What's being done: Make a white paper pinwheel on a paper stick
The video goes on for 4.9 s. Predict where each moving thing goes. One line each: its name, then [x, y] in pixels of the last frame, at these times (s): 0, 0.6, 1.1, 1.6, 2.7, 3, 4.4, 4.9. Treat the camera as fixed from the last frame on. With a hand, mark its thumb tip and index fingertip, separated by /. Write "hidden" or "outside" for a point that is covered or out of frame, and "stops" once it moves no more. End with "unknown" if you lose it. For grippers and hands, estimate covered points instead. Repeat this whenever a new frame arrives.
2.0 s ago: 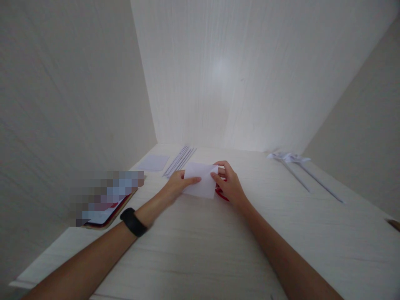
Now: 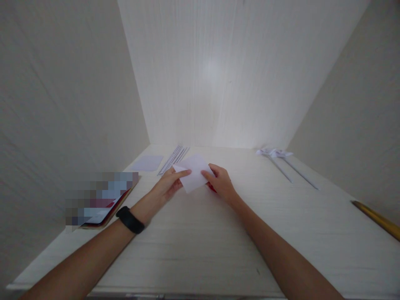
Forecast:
white paper square: [193, 173] [191, 173] [193, 172] [181, 164] [172, 159] stops
red-handled scissors: [210, 185] [210, 185] [210, 185] [214, 184] [212, 173] [209, 175] [217, 166] [208, 173]
right hand: [200, 171]/[201, 174] [196, 174]/[195, 176] [196, 171]/[195, 169] [216, 178]/[219, 176] [206, 177]/[211, 174] [201, 179]/[211, 176] [217, 157]/[210, 166] [201, 169]/[200, 175]

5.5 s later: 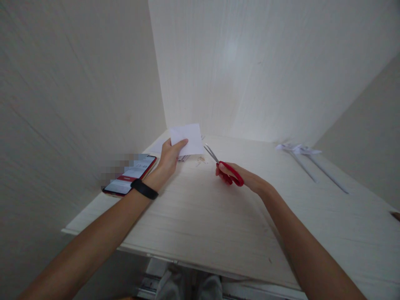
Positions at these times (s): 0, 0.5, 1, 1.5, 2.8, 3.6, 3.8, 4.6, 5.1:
left hand: [186, 137]/[186, 136] [192, 141]/[188, 135] stops

